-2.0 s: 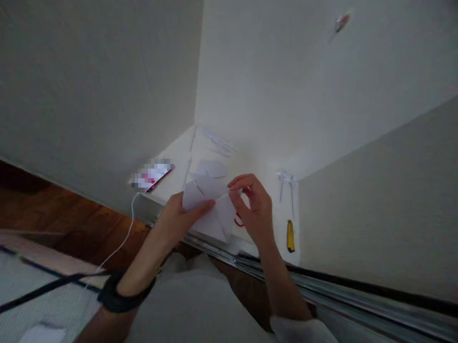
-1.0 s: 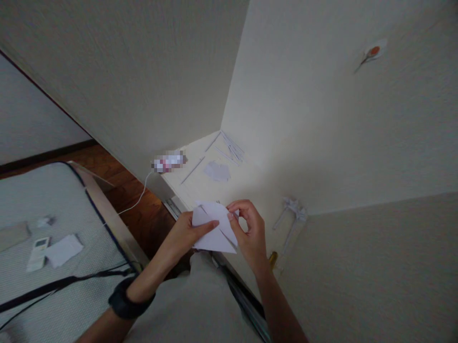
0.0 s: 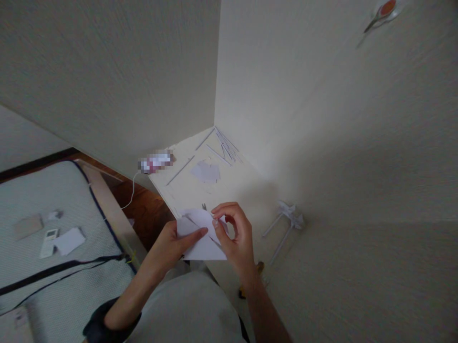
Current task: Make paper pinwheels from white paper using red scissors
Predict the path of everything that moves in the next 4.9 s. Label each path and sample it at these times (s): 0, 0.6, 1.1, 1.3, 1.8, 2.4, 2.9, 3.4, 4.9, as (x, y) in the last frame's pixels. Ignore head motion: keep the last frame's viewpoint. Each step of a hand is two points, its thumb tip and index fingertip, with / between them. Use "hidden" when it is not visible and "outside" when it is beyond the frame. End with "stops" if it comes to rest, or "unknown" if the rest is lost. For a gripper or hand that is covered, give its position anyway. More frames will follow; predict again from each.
white paper pinwheel: (205, 234) (225, 229) (231, 221) (233, 225) (243, 228) (260, 226) (279, 228) (284, 230) (266, 224)
left hand: (209, 229)/(205, 231) (227, 223)/(222, 224) (235, 216)/(228, 216) (236, 217)/(229, 217) (241, 226)/(236, 228) (262, 221)/(253, 220) (280, 225)/(269, 219) (279, 223)/(270, 219) (268, 218)/(266, 219)
right hand: (216, 221)/(213, 220) (238, 221)/(238, 219) (247, 221)/(246, 220) (250, 228)/(247, 221) (256, 222)/(257, 217) (277, 214)/(274, 212) (297, 228)/(295, 220) (296, 234)/(291, 215) (272, 216)/(276, 210)

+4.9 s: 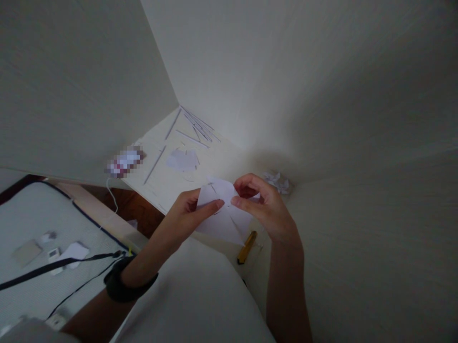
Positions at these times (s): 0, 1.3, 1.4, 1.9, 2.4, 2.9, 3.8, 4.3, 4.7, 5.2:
white paper pinwheel: (224, 209) (220, 202) (219, 202) (218, 202) (218, 201) (218, 203) (213, 206) (215, 205) stops
left hand: (225, 202)/(227, 203) (225, 204)/(225, 197) (224, 205)/(222, 195) (224, 212)/(221, 194) (224, 209)/(221, 193) (223, 207)/(219, 193) (210, 199)/(208, 192) (213, 199)/(209, 188) (216, 200)/(210, 187) (218, 201)/(213, 186)
right hand: (228, 199)/(233, 192) (223, 199)/(229, 192) (221, 200)/(228, 192) (223, 197)/(226, 192) (223, 197)/(226, 191) (221, 197)/(225, 192) (230, 228)/(223, 192) (227, 241)/(218, 190) (236, 232)/(227, 188) (220, 235)/(216, 180)

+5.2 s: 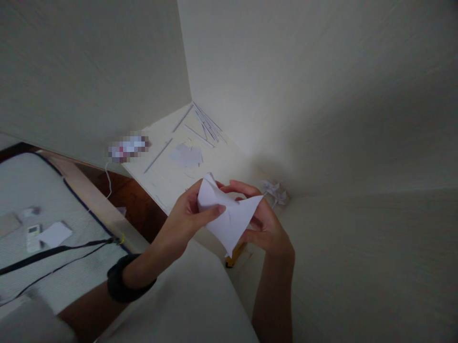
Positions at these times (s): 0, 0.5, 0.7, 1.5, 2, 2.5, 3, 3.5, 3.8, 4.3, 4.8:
left hand: (229, 206)/(224, 189) (228, 207)/(218, 188) (229, 207)/(220, 188) (225, 209)/(221, 190) (228, 213)/(227, 199) (230, 213)/(230, 199) (230, 213)/(230, 200) (232, 213)/(225, 197) (231, 215)/(221, 197) stops
right hand: (229, 241)/(231, 185) (221, 251)/(229, 180) (225, 231)/(229, 180) (241, 255)/(265, 187) (246, 261)/(263, 174) (235, 263)/(265, 169) (244, 242)/(242, 245) (243, 237)/(245, 244) (249, 223)/(251, 228) (246, 214)/(248, 215) (233, 216)/(241, 213)

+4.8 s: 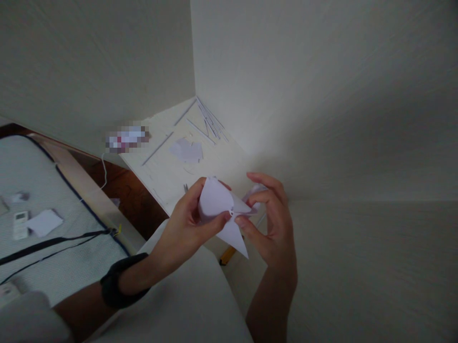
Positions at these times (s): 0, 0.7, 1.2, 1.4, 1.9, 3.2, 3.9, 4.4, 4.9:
right hand: (237, 214)/(246, 212) (237, 214)/(248, 218) (240, 214)/(250, 217) (240, 213)/(249, 216) (239, 213)/(249, 216) (239, 215)/(260, 177) (238, 218)/(270, 172) (239, 218)/(265, 174) (243, 213)/(266, 176)

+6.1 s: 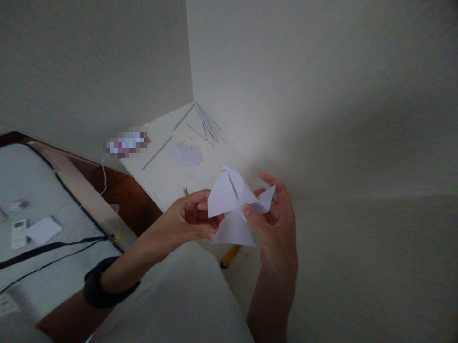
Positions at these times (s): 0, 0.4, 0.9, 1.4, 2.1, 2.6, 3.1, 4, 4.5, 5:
left hand: (223, 235)/(229, 205) (231, 248)/(234, 200) (238, 240)/(229, 193) (245, 225)/(226, 184) (237, 233)/(211, 168) (233, 242)/(229, 242) (235, 216)/(225, 224) (230, 211)/(219, 218) (228, 210)/(217, 219) (226, 209)/(216, 217)
right hand: (242, 207)/(262, 177) (240, 208)/(259, 177) (237, 209)/(257, 177) (230, 212)/(257, 176) (237, 211)/(258, 178) (236, 212)/(256, 179) (235, 213)/(255, 180) (234, 213)/(256, 179) stops

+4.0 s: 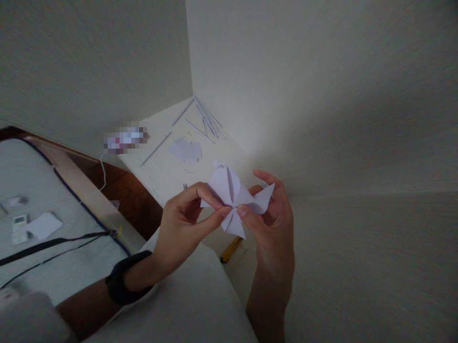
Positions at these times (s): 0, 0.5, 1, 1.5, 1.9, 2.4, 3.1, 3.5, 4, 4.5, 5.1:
left hand: (231, 206)/(221, 213) (230, 205)/(218, 214) (227, 205)/(218, 213) (224, 203)/(215, 211) (226, 203)/(215, 213) (218, 195)/(206, 172) (213, 212)/(223, 206) (211, 215)/(229, 218) (216, 217)/(226, 219) (217, 212)/(234, 213) (224, 205)/(230, 204)

